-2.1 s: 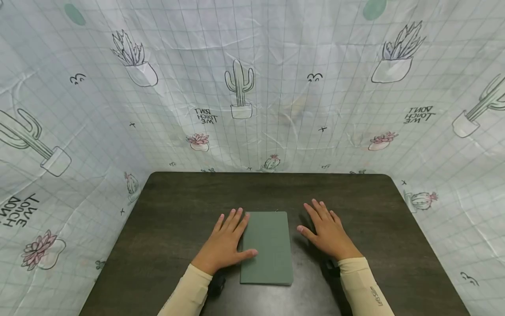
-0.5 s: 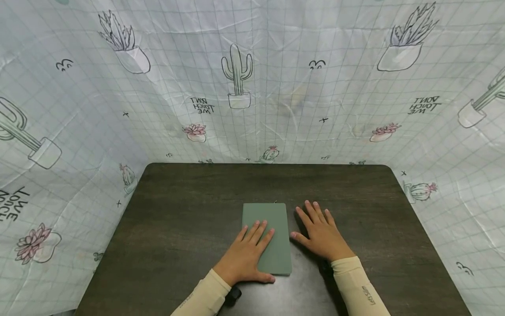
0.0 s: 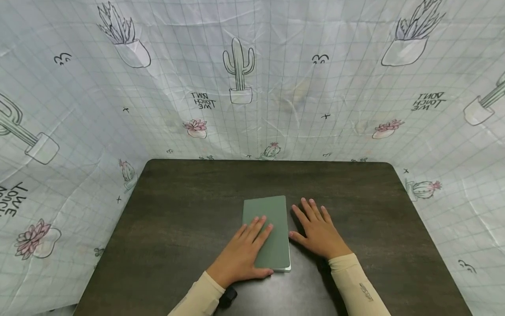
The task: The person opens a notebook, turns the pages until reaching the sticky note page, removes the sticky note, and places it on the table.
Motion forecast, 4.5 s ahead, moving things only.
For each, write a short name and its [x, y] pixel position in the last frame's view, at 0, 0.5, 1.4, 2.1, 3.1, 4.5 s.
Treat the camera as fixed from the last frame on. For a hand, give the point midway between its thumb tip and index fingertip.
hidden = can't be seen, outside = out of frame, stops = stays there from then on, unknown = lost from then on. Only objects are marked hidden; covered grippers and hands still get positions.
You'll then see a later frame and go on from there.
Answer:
green notebook: [266, 233] [263, 232] [244, 228] stops
left hand: [276, 248] [261, 246] [214, 239] [232, 238] [262, 247] [269, 250]

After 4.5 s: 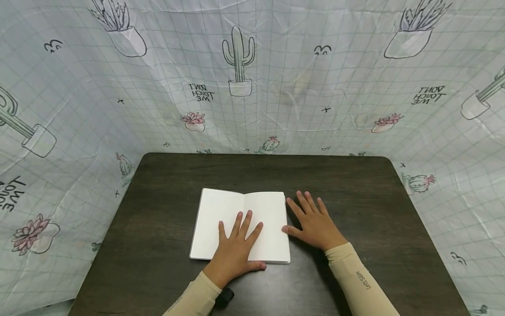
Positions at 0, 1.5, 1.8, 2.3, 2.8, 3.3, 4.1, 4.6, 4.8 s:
left hand: [268, 245] [258, 241] [255, 241] [249, 238] [237, 235] [223, 235] [214, 234] [222, 234] [228, 232]

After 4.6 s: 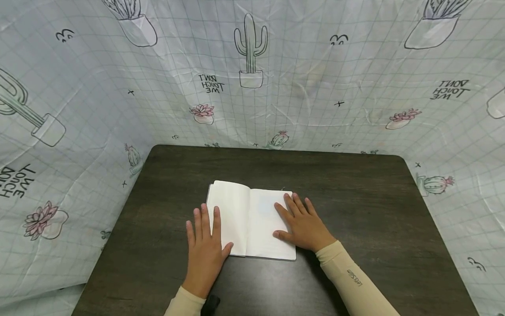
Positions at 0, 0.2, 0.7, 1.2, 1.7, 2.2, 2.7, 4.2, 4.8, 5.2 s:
left hand: [228, 228] [234, 227] [250, 228] [256, 231] [258, 232] unknown

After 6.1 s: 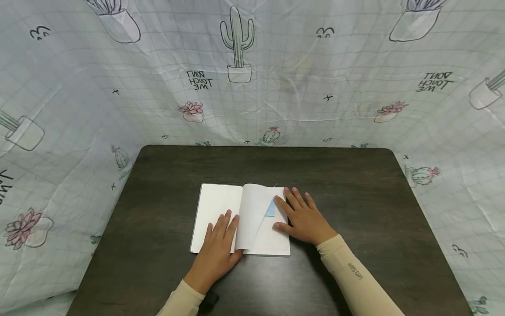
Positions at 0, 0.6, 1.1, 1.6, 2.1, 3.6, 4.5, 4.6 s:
left hand: [243, 234] [231, 227] [222, 227] [217, 228] [225, 226] [247, 233] unknown

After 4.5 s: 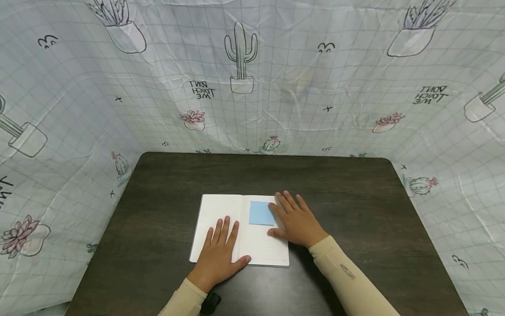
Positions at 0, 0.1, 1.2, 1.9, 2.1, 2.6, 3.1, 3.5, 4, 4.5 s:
blue sticky note: [262, 213] [262, 213] [260, 209] [261, 199] [263, 196] [274, 189] [299, 206] [304, 216] [305, 222] [305, 224]
right hand: [274, 218] [273, 218] [270, 211] [275, 198] [277, 196] [287, 193] [314, 208] [320, 217] [319, 225] [320, 226]

